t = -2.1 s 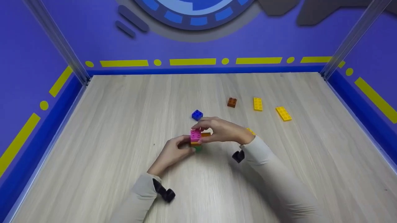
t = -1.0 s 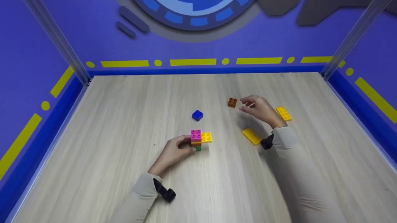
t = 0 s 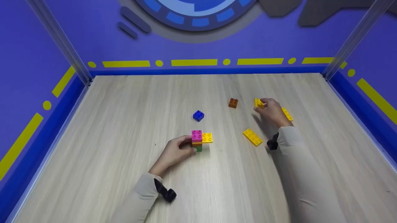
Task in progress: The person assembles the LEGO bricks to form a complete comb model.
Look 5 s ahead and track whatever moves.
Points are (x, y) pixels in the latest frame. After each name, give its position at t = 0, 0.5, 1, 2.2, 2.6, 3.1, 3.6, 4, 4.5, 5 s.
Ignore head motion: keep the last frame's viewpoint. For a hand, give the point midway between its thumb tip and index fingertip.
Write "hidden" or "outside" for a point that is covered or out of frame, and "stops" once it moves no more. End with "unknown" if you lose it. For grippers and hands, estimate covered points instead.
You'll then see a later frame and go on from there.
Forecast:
yellow 2x4 LEGO plate: (259, 104) (259, 105) (258, 106) (253, 113) (251, 115) (246, 117) (240, 117) (234, 119) (224, 122) (216, 125)
right hand: (259, 107) (260, 107) (258, 107) (252, 114) (250, 117) (245, 119) (239, 120) (232, 122) (223, 126) (215, 130)

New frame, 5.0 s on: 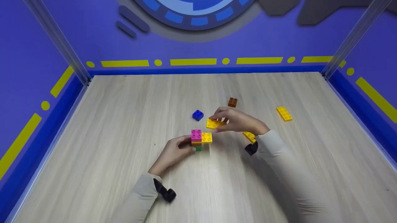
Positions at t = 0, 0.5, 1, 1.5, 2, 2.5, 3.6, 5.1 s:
yellow 2x4 LEGO plate: (216, 125) (209, 127) (203, 130) stops
right hand: (214, 129) (207, 132) (202, 135) (200, 137) (199, 137) (199, 137) (200, 138) (208, 132)

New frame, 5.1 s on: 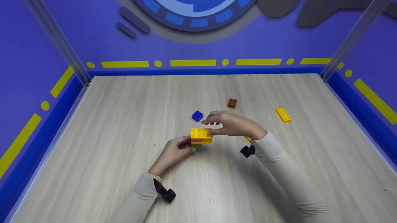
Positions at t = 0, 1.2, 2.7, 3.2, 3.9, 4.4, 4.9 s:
brown 2x2 LEGO brick: (232, 103) (232, 103) (231, 105) (231, 110) (229, 115) (228, 118) (225, 118)
right hand: (207, 132) (231, 118) (234, 109) (233, 113) (231, 118) (229, 122) (226, 121)

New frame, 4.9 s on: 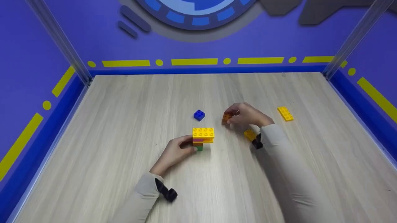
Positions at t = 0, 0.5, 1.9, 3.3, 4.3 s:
brown 2x2 LEGO brick: (227, 117) (222, 116) (202, 125) (198, 130) (198, 130)
right hand: (228, 120) (224, 121) (204, 129) (201, 135) (201, 135)

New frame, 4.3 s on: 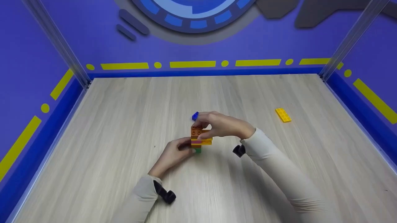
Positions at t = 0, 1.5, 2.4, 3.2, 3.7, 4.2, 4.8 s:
yellow 2x4 LEGO plate: (249, 136) (249, 136) (249, 136) (251, 138) (249, 136) (245, 133) (239, 131)
right hand: (199, 137) (221, 121) (242, 129) (247, 137) (245, 138) (242, 136) (237, 136)

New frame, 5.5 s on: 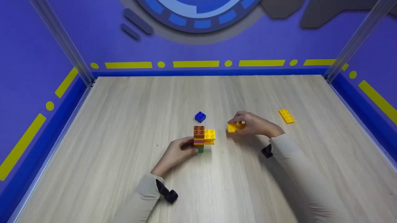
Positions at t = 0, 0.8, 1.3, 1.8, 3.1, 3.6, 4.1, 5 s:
yellow 2x4 LEGO plate: (236, 128) (229, 122) (222, 120) (216, 120) (204, 128) stops
right hand: (233, 132) (225, 126) (219, 125) (213, 125) (202, 132) stops

